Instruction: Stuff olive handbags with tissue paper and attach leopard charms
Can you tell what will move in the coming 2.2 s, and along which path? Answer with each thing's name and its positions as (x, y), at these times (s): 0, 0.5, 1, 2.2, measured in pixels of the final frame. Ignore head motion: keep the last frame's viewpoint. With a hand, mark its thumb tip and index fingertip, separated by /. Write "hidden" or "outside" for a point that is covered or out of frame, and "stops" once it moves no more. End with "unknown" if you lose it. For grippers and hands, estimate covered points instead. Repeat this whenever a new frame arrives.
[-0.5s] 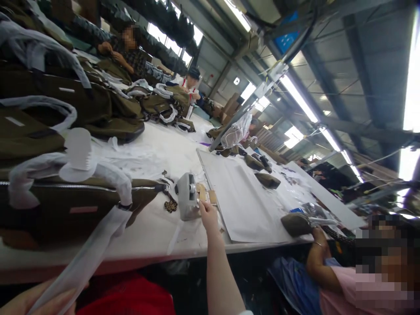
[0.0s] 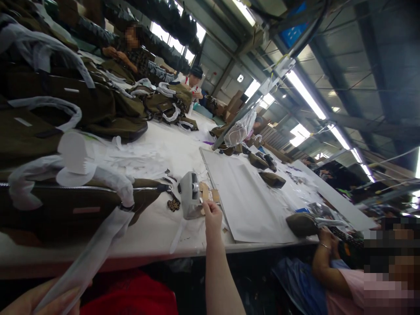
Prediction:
right hand: (204, 203)/(202, 205) (200, 212)/(200, 218) (85, 286)/(86, 296) (83, 283)/(71, 287)

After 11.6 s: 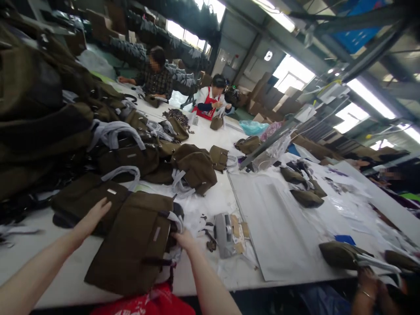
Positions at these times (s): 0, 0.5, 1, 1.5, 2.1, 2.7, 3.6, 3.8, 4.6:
olive handbag with leopard charm: (135, 241) (142, 251) (151, 242) (148, 264) outside outside outside outside outside
right hand: (173, 235)/(174, 227) (175, 233)/(176, 227) (179, 228)/(179, 227) (188, 252)/(186, 248) outside outside outside outside outside

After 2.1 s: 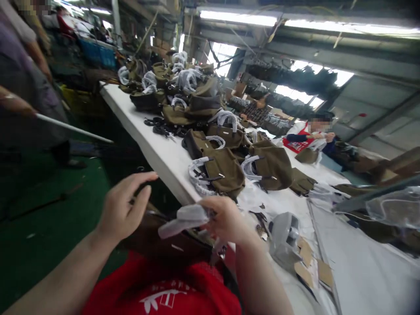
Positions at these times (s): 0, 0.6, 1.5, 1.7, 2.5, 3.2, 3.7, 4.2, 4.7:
olive handbag with leopard charm: (172, 241) (156, 252) (159, 243) (162, 240) (179, 279) (169, 276) (182, 252) (196, 240) (179, 250)
left hand: (151, 190)/(156, 176) (165, 278)/(177, 262) (158, 221)/(149, 218) (160, 222)/(148, 219) (183, 227)/(179, 226) (172, 239)/(169, 234) (185, 221)/(172, 212) (209, 247)/(214, 241) (192, 253)/(192, 255)
right hand: (203, 219)/(194, 217) (198, 240)/(184, 224) (193, 287)/(189, 281) (183, 288)/(188, 286) outside outside/(178, 301) (200, 273)/(199, 273) (203, 266)/(203, 268) (187, 273)/(189, 273)

